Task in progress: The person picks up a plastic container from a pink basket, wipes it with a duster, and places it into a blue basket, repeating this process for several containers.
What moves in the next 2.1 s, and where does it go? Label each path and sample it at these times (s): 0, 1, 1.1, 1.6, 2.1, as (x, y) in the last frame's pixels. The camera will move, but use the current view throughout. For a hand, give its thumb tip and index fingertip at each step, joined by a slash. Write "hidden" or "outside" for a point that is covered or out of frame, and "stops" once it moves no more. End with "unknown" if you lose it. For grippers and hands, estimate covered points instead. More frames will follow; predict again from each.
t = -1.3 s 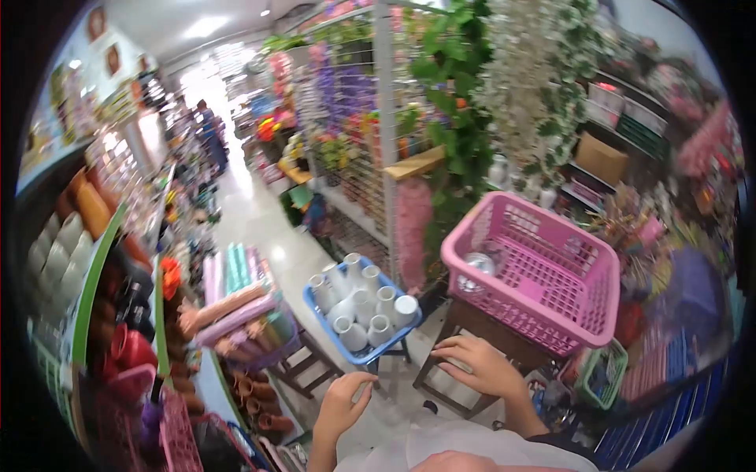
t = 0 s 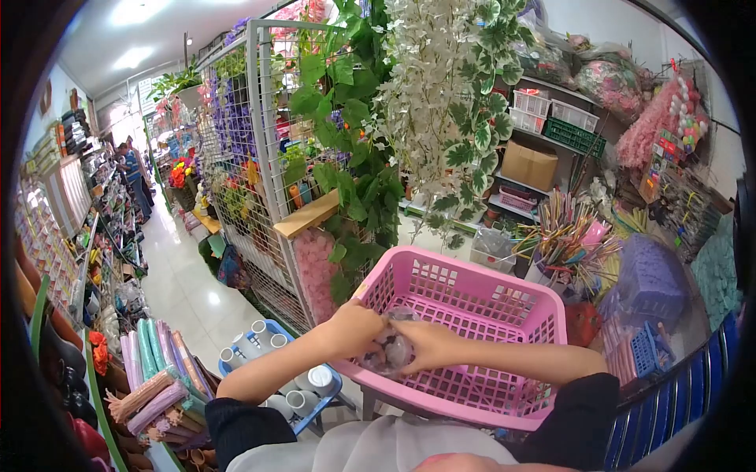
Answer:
clear round plastic container: (391, 348) (208, 461) outside hidden hidden
left hand: (375, 359)/(376, 329) outside/(183, 450) outside unknown
right hand: (401, 374)/(389, 324) outside/(181, 435) outside/(156, 464) unknown

